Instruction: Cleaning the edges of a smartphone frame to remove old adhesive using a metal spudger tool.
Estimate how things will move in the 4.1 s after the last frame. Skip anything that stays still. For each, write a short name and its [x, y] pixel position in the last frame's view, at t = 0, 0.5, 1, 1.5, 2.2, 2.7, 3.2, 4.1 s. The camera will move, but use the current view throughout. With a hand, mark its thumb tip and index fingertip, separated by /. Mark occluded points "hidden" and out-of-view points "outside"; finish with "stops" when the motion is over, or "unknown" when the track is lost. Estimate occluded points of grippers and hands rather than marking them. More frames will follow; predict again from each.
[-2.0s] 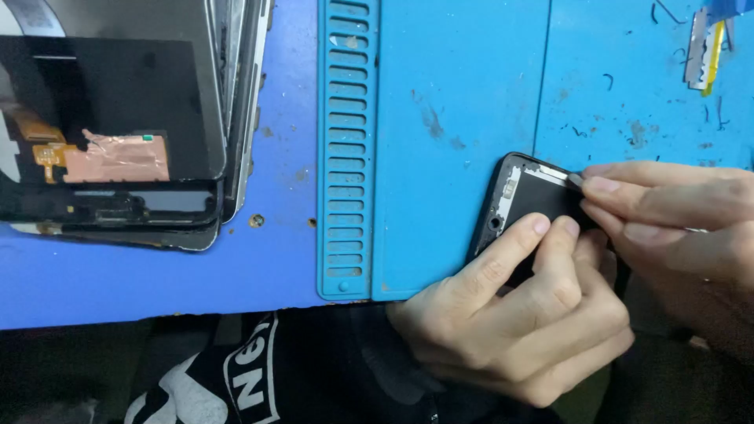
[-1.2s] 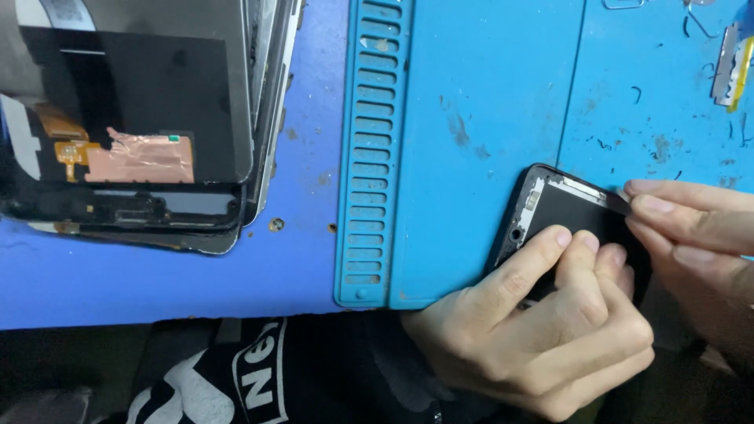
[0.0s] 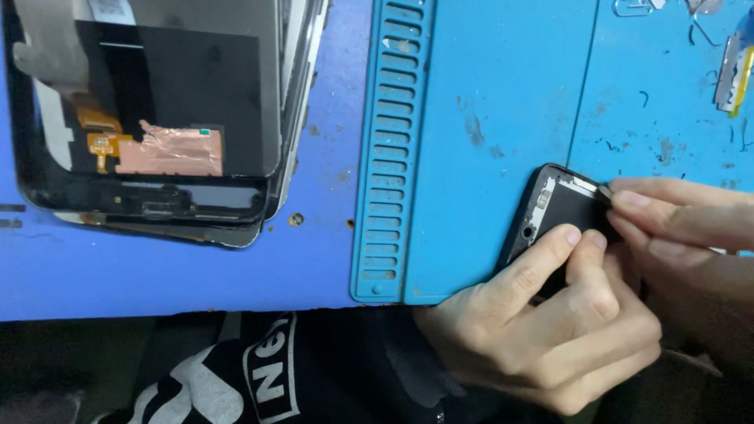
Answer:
metal spudger: [701, 244] [720, 238] [719, 240] [699, 232] [664, 212] [668, 250] [686, 237] [698, 243]
left hand: [635, 270]/[635, 267] [636, 247]/[633, 264] [633, 237]/[630, 266] [640, 266]/[630, 273] [632, 278]/[645, 274] [624, 268]/[640, 273] [636, 273]/[627, 275] [626, 240]/[625, 268]
right hand: [618, 230]/[625, 233] [646, 215]/[625, 202] [637, 220]/[612, 209] [616, 223]/[611, 231] [618, 240]/[601, 232] [591, 246]/[610, 225] [609, 225]/[587, 221] [631, 249]/[618, 239]

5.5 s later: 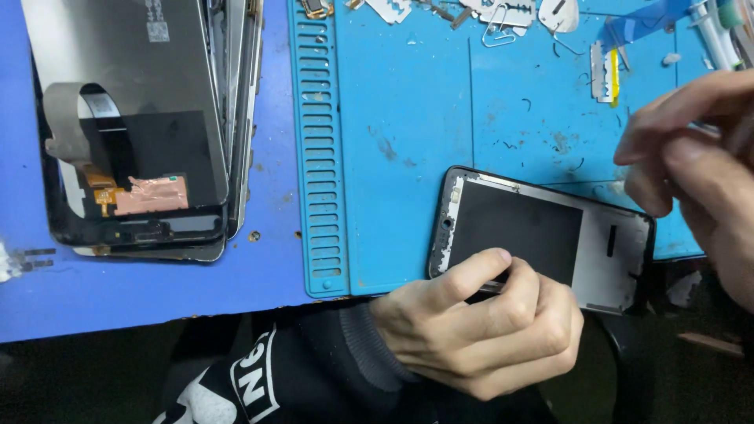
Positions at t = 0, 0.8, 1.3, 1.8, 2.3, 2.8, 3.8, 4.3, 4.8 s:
black and silver smartphone frame: [542, 240] [557, 244] [552, 250] [556, 246] [573, 249] [568, 253] [567, 254] [562, 252] [560, 252]
metal spudger: [707, 130] [665, 118] [614, 197] [557, 155] [689, 145] [567, 174] [642, 162] [528, 205] [516, 208]
left hand: [555, 290]/[569, 298] [562, 297]/[574, 293] [569, 286]/[589, 272] [574, 290]/[591, 275] [601, 276]/[619, 270] [589, 287]/[612, 277] [596, 291]/[606, 277] [595, 296]/[607, 275] [592, 289]/[604, 277]
right hand: [677, 141]/[661, 115] [628, 130]/[649, 114] [588, 222]/[575, 188] [545, 180]/[553, 177] [645, 148]/[655, 190] [552, 206]/[538, 172] [608, 167]/[616, 145] [568, 216]/[528, 185] [561, 218]/[534, 188]

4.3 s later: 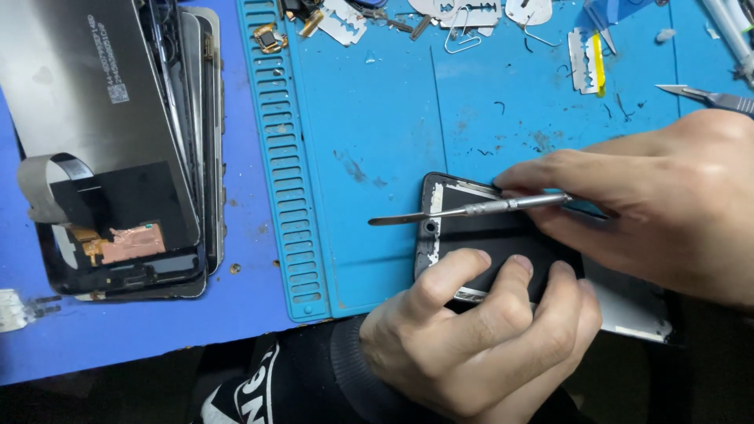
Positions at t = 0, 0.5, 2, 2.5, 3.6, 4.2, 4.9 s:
black and silver smartphone frame: [542, 257] [541, 257] [531, 267] [533, 273] stops
metal spudger: [518, 204] [508, 206] [731, 188] outside outside [738, 247] [736, 239]
left hand: [575, 304]/[591, 279] [573, 296]/[589, 281] [561, 285]/[576, 295] [564, 290]/[581, 289] [552, 288]/[579, 300] stops
right hand: [562, 212]/[514, 183] [558, 213]/[524, 185] [745, 149]/[667, 191] [696, 209]/[701, 179] [656, 231]/[663, 237] [677, 244]/[639, 257] [652, 238]/[630, 248]

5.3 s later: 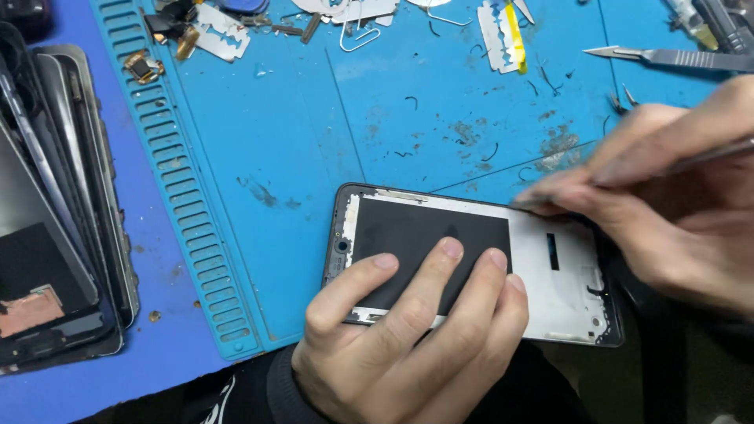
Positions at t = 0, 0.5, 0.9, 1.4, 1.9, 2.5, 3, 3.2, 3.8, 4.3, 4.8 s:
black and silver smartphone frame: [469, 264] [466, 261] [469, 262] [465, 262] [456, 263] [452, 260] [453, 265] [455, 266] [446, 279] [436, 283] [431, 280]
metal spudger: [660, 172] [700, 188] [677, 208] [719, 217] [675, 238] [661, 230] [615, 207] [645, 214] [593, 197] [538, 187] [512, 181]
left hand: [497, 274]/[520, 278] [496, 271]/[514, 278] [499, 278]/[517, 277] [493, 286]/[514, 278] [489, 282]/[509, 283] [484, 279]/[506, 279] [481, 284]/[501, 279] [481, 287]/[500, 282] [471, 308]/[486, 289] [467, 305]/[476, 293] [466, 307]/[474, 292]
right hand: [562, 185]/[578, 205] [615, 199]/[579, 210] [578, 214]/[606, 205] [659, 209]/[620, 209] [594, 245]/[629, 234] [591, 230]/[626, 215] [550, 208]/[578, 196] [570, 205]/[569, 214] [511, 217]/[517, 207] [465, 205]/[451, 198] [435, 193]/[444, 202]

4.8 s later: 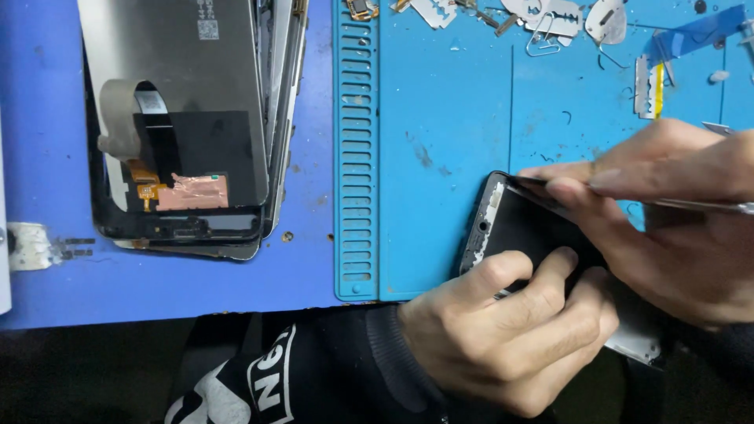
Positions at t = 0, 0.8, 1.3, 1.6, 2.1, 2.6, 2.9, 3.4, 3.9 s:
black and silver smartphone frame: [563, 267] [562, 271] [565, 269] [575, 275] [581, 273] [563, 271] stops
metal spudger: [654, 201] [671, 204] [656, 226] [742, 195] [700, 288] [656, 282] [646, 284] [645, 290] [663, 290]
left hand: [599, 296]/[609, 284] [595, 297]/[607, 288] [608, 300]/[608, 290] [600, 315]/[617, 299] [612, 318]/[633, 288] [593, 312]/[607, 278] [591, 312]/[606, 283] [587, 313]/[598, 292] [591, 317]/[607, 286]
right hand: [562, 198]/[573, 206] [616, 194]/[658, 175] [570, 205]/[588, 205] [707, 169]/[649, 176] [601, 258]/[608, 258] [570, 258]/[585, 248] [563, 256]/[574, 255] [562, 261]/[575, 259] [591, 279]/[598, 263]

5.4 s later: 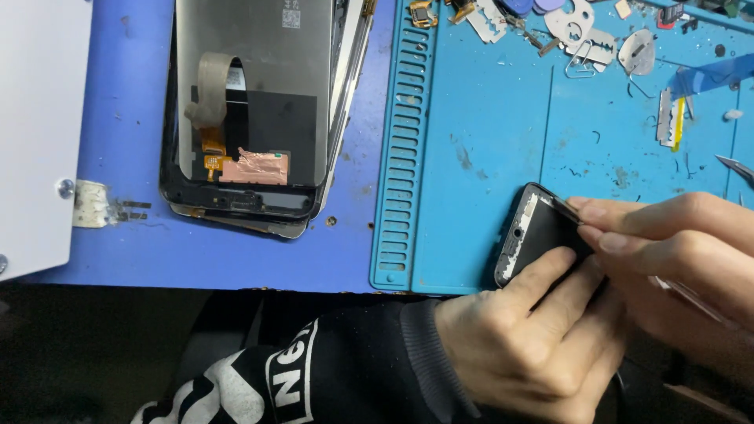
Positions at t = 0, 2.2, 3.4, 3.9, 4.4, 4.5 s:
black and silver smartphone frame: [583, 281] [606, 357] [566, 324] stops
metal spudger: [662, 284] [736, 239] [681, 325] [683, 304] [669, 300] [658, 299]
left hand: [613, 329]/[634, 285] [610, 343]/[621, 340] [575, 318]/[584, 320] [572, 324]/[576, 322] stops
right hand: [588, 240]/[607, 264] [731, 250]/[669, 226] [633, 319]/[609, 287] [626, 311]/[627, 297] [625, 322]/[616, 305] [619, 326]/[605, 308]

